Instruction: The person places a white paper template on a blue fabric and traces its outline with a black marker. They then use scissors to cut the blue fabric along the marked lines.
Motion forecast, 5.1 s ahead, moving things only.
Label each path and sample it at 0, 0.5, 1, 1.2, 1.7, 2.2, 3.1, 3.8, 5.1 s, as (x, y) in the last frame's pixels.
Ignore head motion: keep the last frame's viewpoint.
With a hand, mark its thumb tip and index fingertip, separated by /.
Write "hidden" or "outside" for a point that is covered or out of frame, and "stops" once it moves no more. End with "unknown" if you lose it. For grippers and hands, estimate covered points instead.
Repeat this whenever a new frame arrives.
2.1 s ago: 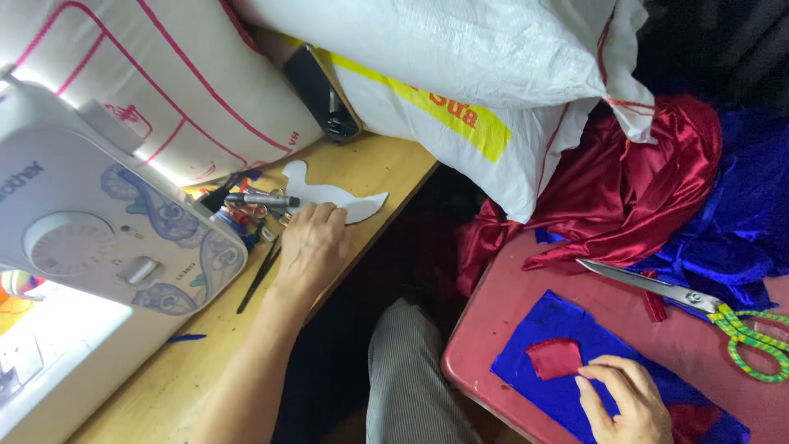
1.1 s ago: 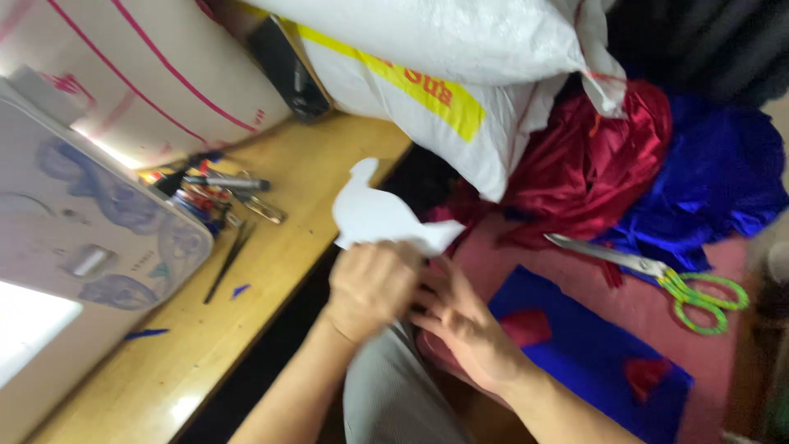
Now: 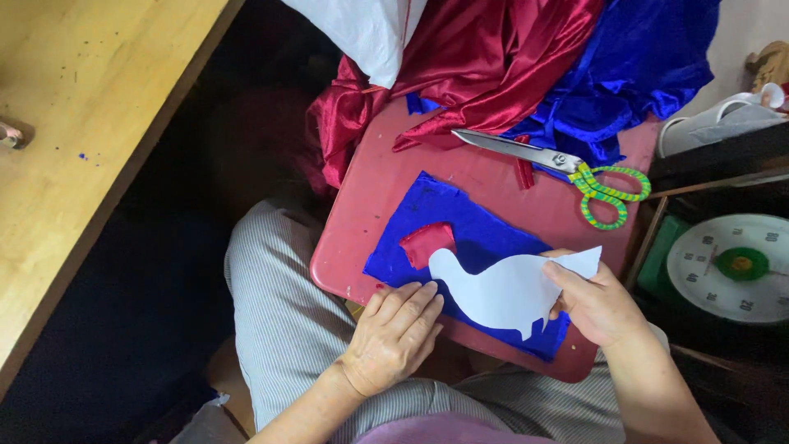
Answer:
white bird-shaped paper template: (510, 290) (510, 286) (494, 227) (483, 218) (485, 212) (484, 212) (499, 215) (493, 221) (494, 226)
left hand: (439, 323)/(441, 299) (431, 282)/(423, 282) (419, 263)/(421, 260) (419, 265)/(421, 263) (422, 265)/(421, 250) (424, 271)/(420, 255) (417, 294)/(415, 284) (408, 282)/(408, 272) (409, 297)/(416, 283)
right hand: (550, 267)/(536, 261) (547, 246)/(532, 246) (529, 206)/(543, 161) (514, 195)/(529, 154) (518, 197)/(530, 155) (516, 195)/(530, 155) (532, 192)/(544, 156) (522, 196)/(533, 161) (519, 202)/(531, 168)

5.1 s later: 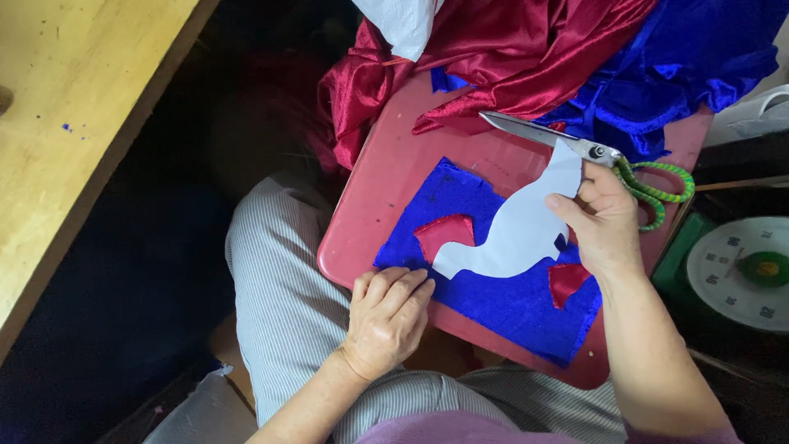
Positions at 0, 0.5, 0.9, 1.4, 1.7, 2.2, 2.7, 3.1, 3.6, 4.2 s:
left hand: (423, 297)/(432, 283) (422, 297)/(429, 281) (426, 290)/(431, 275) (455, 288)/(449, 253) (458, 288)/(448, 254) (458, 286)/(447, 251) (456, 287)/(444, 252) (456, 288)/(445, 253) (452, 289)/(445, 254) (442, 306)/(437, 286)
right hand: (549, 199)/(565, 162) (549, 197)/(566, 157) (551, 187)/(568, 149) (545, 186)/(560, 151) (544, 188)/(559, 149) (552, 202)/(575, 160) (539, 218)/(560, 193) (471, 260)/(462, 242) (467, 263)/(466, 238) (474, 257)/(466, 236)

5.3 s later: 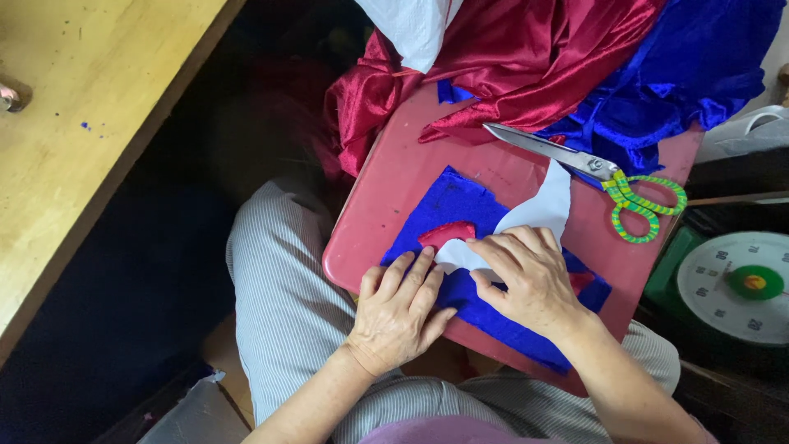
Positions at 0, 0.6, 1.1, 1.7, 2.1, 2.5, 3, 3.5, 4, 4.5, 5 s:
black marker with silver barrel: hidden hidden hidden outside outside hidden (608, 375) outside (611, 279) (548, 230) (540, 218)
left hand: (456, 309)/(439, 267) (454, 310)/(436, 277) (439, 263)/(437, 257) (353, 261)/(364, 256) outside (379, 324)/(412, 280) (524, 347)/(475, 327) (275, 159)/(238, 149) (304, 240)/(300, 245) (488, 320)/(470, 268) (488, 312)/(467, 264)
right hand: (476, 264)/(469, 243) (474, 261)/(465, 248) (476, 261)/(465, 252) (454, 246)/(445, 228) (451, 263)/(436, 255) (474, 380)/(440, 261) (609, 274)/(565, 314) outside/(758, 302) (562, 257)/(564, 254) (509, 248)/(524, 237) (515, 242)/(531, 231)

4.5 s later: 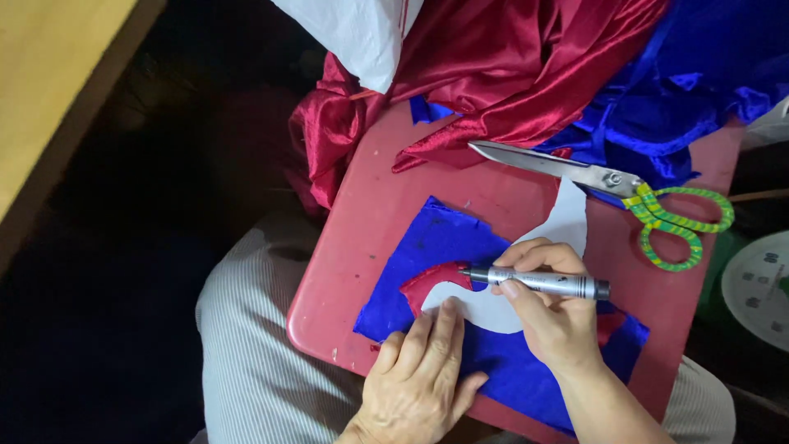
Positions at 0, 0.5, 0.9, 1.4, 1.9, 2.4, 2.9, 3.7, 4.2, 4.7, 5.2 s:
white bird-shaped paper template: (545, 247) (545, 247) (545, 247) (545, 247) (545, 247) (545, 247) (545, 247) (523, 267) (527, 268) (532, 278) (528, 275)
black marker with silver barrel: (540, 281) (530, 263) (523, 270) (561, 290) (512, 262) (511, 261) (579, 279) (632, 245) (624, 245) (631, 262) (628, 251)
left hand: (488, 375)/(461, 312) (489, 362)/(458, 306) (487, 362)/(454, 305) (482, 356)/(453, 308) (480, 356)/(452, 307) (481, 349)/(453, 306) stops
right hand: (504, 285)/(520, 271) (511, 277)/(528, 264) (503, 280)/(520, 266) (543, 301)/(544, 269) (495, 272)/(513, 256) (497, 270)/(516, 257) (569, 281)/(569, 269) (579, 269)/(633, 224) (566, 273)/(627, 230) (571, 290)/(640, 246) (575, 287)/(639, 238)

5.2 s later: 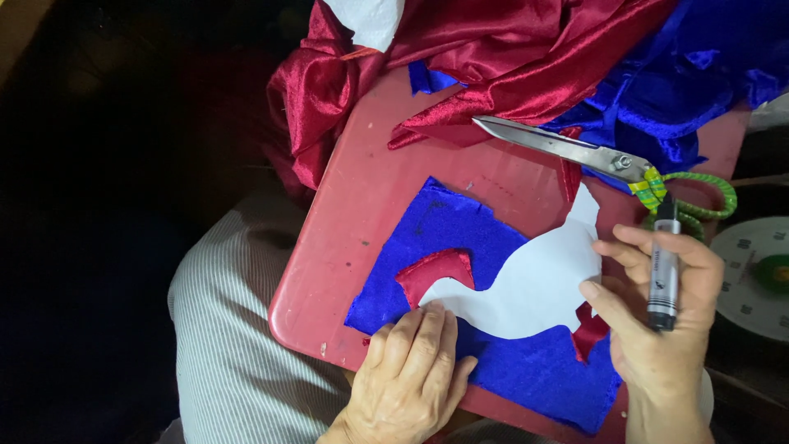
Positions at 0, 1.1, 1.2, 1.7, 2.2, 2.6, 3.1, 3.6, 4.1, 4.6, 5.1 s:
white bird-shaped paper template: (540, 282) (536, 272) (537, 270) (540, 261) (535, 251) (532, 251) (520, 226) stops
black marker with silver barrel: (664, 265) (661, 259) (662, 259) (666, 248) (660, 236) (650, 228) (688, 267) (506, 279) (502, 285) (512, 280) (511, 282)
right hand: (583, 293)/(660, 244) (580, 286)/(659, 239) (581, 284)/(662, 239) (586, 275)/(663, 228) (580, 266)/(656, 215) (575, 265)/(644, 210) (646, 254)/(684, 235) (456, 288)/(477, 272) (457, 294)/(480, 278) (466, 283)/(491, 269) (466, 286)/(493, 274)

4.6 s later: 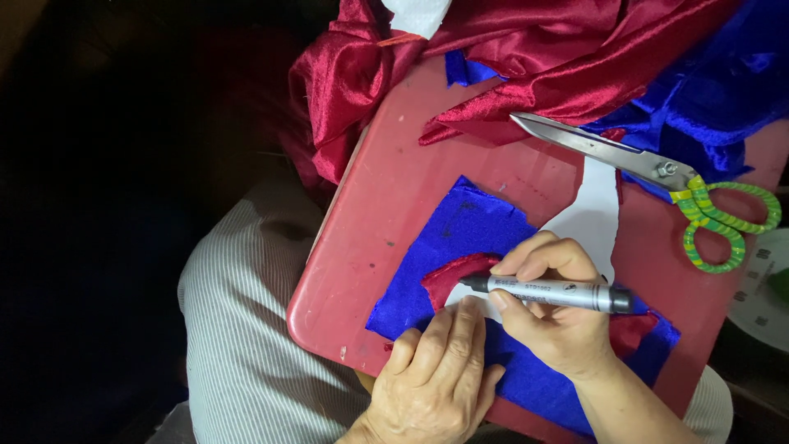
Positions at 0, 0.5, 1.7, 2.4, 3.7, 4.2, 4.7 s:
white bird-shaped paper template: (576, 241) (576, 241) (576, 241) (576, 241) (621, 274) (585, 238) (585, 238)
black marker with silver barrel: (546, 291) (545, 293) (571, 291) (586, 281) (700, 382) (554, 316) (654, 326)
left hand: (505, 369)/(482, 318) (507, 365)/(484, 314) (511, 362)/(485, 304) (516, 362)/(484, 306) (565, 360)/(555, 352) (423, 250)/(405, 221) (472, 260)/(460, 250)
right hand: (495, 291)/(523, 278) (495, 294)/(525, 283) (518, 286)/(551, 278) (533, 276)/(569, 272) (645, 365)/(686, 354) (508, 314)/(536, 302) (601, 319)/(638, 308)

